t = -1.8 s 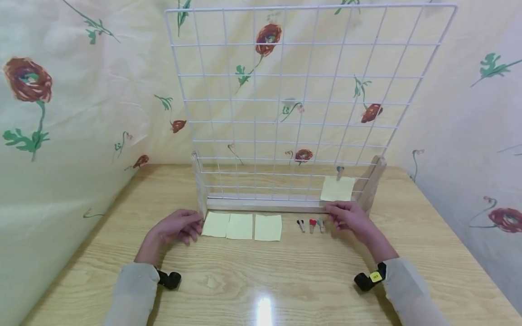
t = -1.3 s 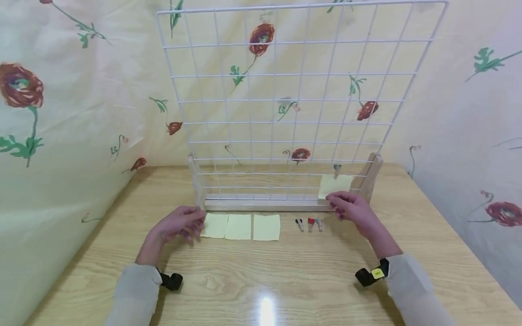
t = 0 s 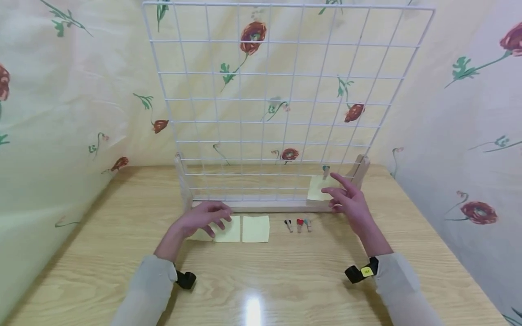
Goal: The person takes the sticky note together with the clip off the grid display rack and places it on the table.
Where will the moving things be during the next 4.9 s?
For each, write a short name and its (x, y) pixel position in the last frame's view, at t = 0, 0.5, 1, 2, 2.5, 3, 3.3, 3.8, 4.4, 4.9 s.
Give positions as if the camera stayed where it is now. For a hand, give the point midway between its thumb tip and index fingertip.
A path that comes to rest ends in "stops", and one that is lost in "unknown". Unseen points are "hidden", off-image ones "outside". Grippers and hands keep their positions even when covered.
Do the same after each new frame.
left hand: (239, 213) (259, 211) (285, 208) (323, 196) (325, 194) (323, 194) (325, 196) (322, 198) (320, 199) (317, 198)
right hand: (338, 181) (335, 176) (333, 171) (332, 167) (331, 169) (331, 169) (331, 169) (334, 169) (339, 167) (340, 167)

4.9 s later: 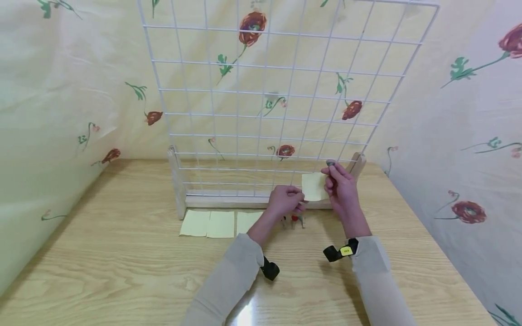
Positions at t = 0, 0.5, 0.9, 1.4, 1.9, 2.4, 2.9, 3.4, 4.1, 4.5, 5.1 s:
yellow sticky note: (316, 187) (315, 186) (307, 185) (294, 184) (286, 182) (287, 181) (277, 182) (268, 184) (254, 202) (250, 218) (251, 245)
small wooden clip with blue-gray top: (330, 166) (331, 166) (326, 165) (319, 165) (316, 167) (316, 167) (312, 167) (309, 170) (313, 186) (313, 196) (314, 208)
left hand: (312, 195) (311, 196) (303, 194) (290, 193) (281, 190) (282, 190) (271, 190) (260, 192) (245, 209) (242, 225) (243, 248)
right hand: (337, 164) (338, 164) (333, 165) (328, 168) (324, 167) (324, 166) (318, 166) (316, 170) (319, 186) (321, 196) (327, 210)

